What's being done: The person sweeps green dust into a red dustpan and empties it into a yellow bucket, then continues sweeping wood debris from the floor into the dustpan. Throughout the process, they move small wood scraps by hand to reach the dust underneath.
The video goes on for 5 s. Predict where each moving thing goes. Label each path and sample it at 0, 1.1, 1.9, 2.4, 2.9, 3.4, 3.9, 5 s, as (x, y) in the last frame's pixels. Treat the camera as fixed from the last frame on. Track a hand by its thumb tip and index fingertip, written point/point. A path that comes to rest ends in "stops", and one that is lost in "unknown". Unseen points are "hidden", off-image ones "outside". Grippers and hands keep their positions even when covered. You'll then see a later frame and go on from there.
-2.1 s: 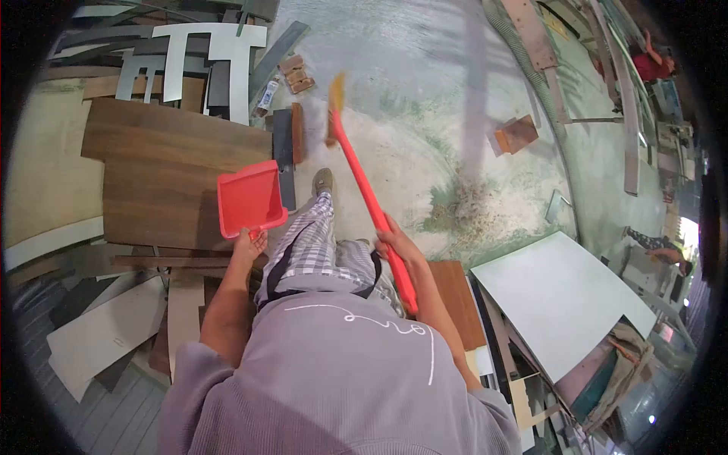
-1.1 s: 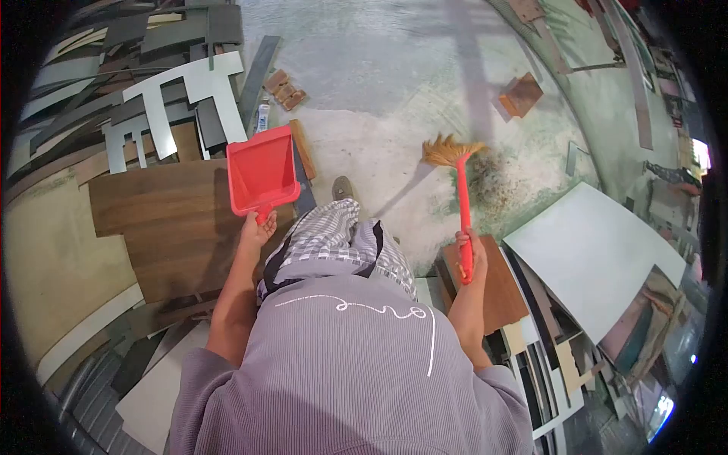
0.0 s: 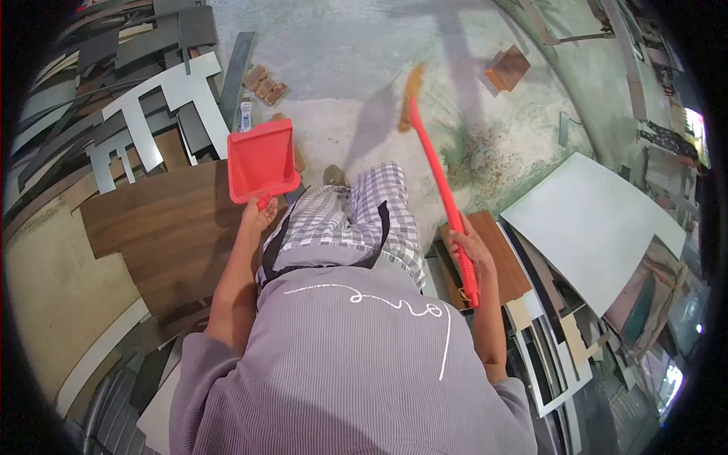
red dustpan: (263, 164) (277, 57) (283, 34) (292, 1) outside (289, 34) (267, 55) outside
red-handled straw broom: (439, 176) (470, 120) outside outside (498, 58) (446, 45) outside (535, 88)
left hand: (256, 197)/(269, 198) (257, 91)/(271, 94) (271, 57)/(283, 59) (276, 14)/(287, 20) outside (277, 55)/(289, 59) (260, 75)/(273, 78) outside
right hand: (453, 234)/(454, 214) (480, 160)/(474, 163) outside outside (507, 84)/(499, 87) (464, 83)/(461, 85) (397, 15)/(386, 11) (527, 120)/(522, 122)

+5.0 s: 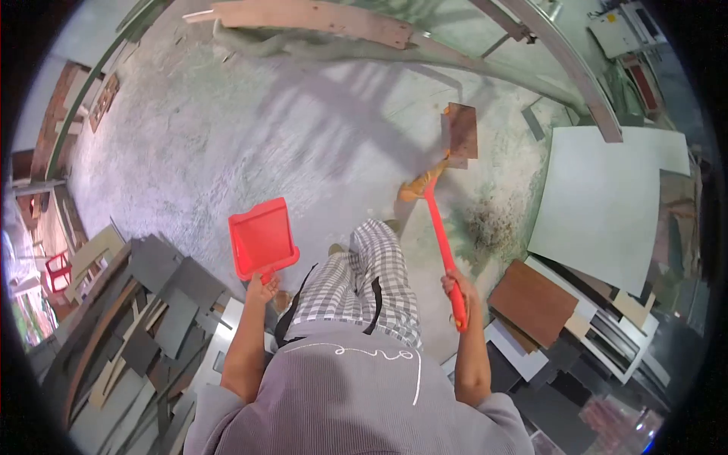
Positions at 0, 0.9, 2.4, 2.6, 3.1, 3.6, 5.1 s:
red dustpan: (263, 240) (349, 153) (346, 132) (320, 145) (321, 148) (394, 100) (434, 86)
red-handled straw broom: (439, 233) (469, 217) (474, 254) (475, 246) (495, 182) (524, 223) (461, 205)
left hand: (260, 270)/(270, 270) (330, 180)/(339, 184) (317, 159)/(325, 166) (300, 168)/(306, 175) (294, 168)/(302, 172) (360, 116)/(368, 126) (403, 82)/(406, 93)
right hand: (450, 272)/(449, 270) (479, 254)/(477, 260) (452, 314)/(453, 305) (456, 306)/(456, 296) (494, 217)/(490, 218) (513, 267)/(508, 260) (447, 245)/(449, 238)

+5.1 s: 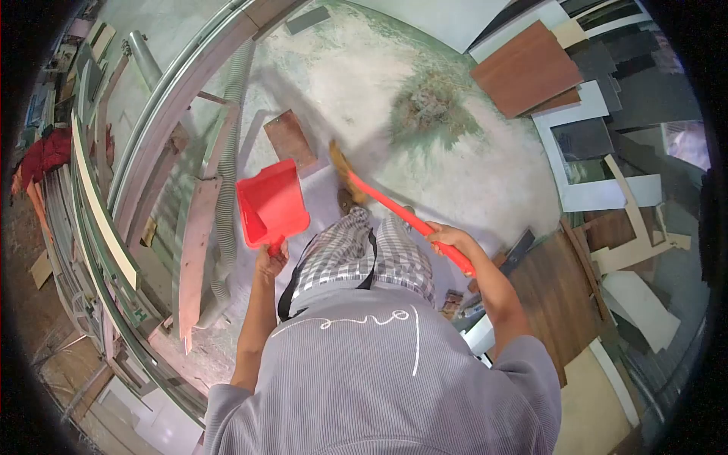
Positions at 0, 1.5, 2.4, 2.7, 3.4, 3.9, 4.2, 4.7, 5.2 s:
red dustpan: (272, 206) (292, 258) (298, 246) (292, 235) (288, 227) (274, 204) (278, 218) (269, 171) (263, 122)
red-handled straw broom: (394, 207) (436, 190) (409, 202) (421, 194) (389, 181) (437, 146) (474, 163) (312, 89) (297, 10)
left hand: (270, 239)/(280, 237) (302, 287)/(308, 284) (304, 276)/(312, 274) (298, 269)/(306, 265) (291, 260)/(299, 253) (278, 250)/(288, 242) (284, 258)/(293, 252) (270, 223)/(284, 217) (254, 181)/(270, 177)
right hand: (427, 239)/(421, 225) (474, 212)/(471, 201) (452, 231)/(444, 214) (459, 217)/(454, 204) (430, 225)/(423, 204) (462, 180)/(457, 169) (502, 214)/(499, 197) (363, 116)/(354, 106) (327, 13)/(325, 19)

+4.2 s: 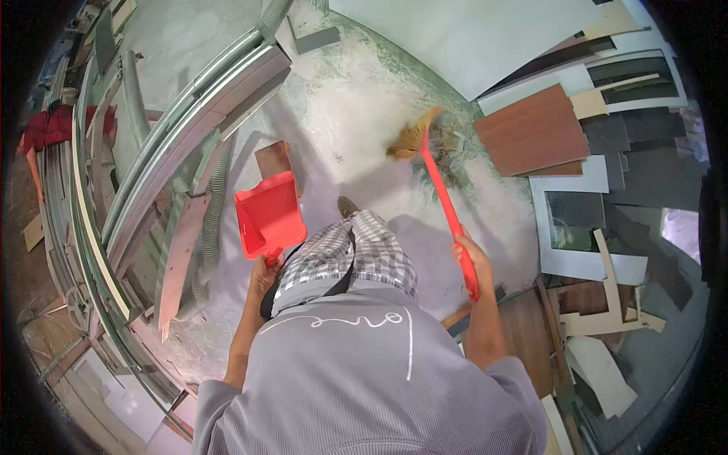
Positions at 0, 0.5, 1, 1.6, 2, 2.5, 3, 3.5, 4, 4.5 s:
red dustpan: (270, 217) (271, 178) (275, 136) (279, 142) (290, 138) (310, 116) (312, 126) (324, 132) (326, 129) (309, 141)
red-handled straw broom: (441, 195) (320, 115) (322, 48) (369, 88) (331, 32) (411, 78) (424, 142) (411, 121) (432, 168) (391, 152)
left hand: (267, 253)/(276, 250) (262, 221)/(275, 219) (257, 181)/(271, 181) (262, 181)/(273, 183) (266, 173)/(279, 178) (282, 151)/(293, 156) (278, 152)/(284, 160) (286, 147)/(289, 154) (291, 146)/(294, 152) (283, 148)/(288, 160)
right hand: (460, 239)/(461, 227) (354, 143)/(350, 135) (344, 56)/(342, 60) (398, 128)/(394, 125) (339, 41)/(337, 42) (427, 103)/(422, 108) (426, 181)/(420, 189) (408, 141)/(407, 137) (428, 202)/(423, 201) (386, 184)/(388, 176)

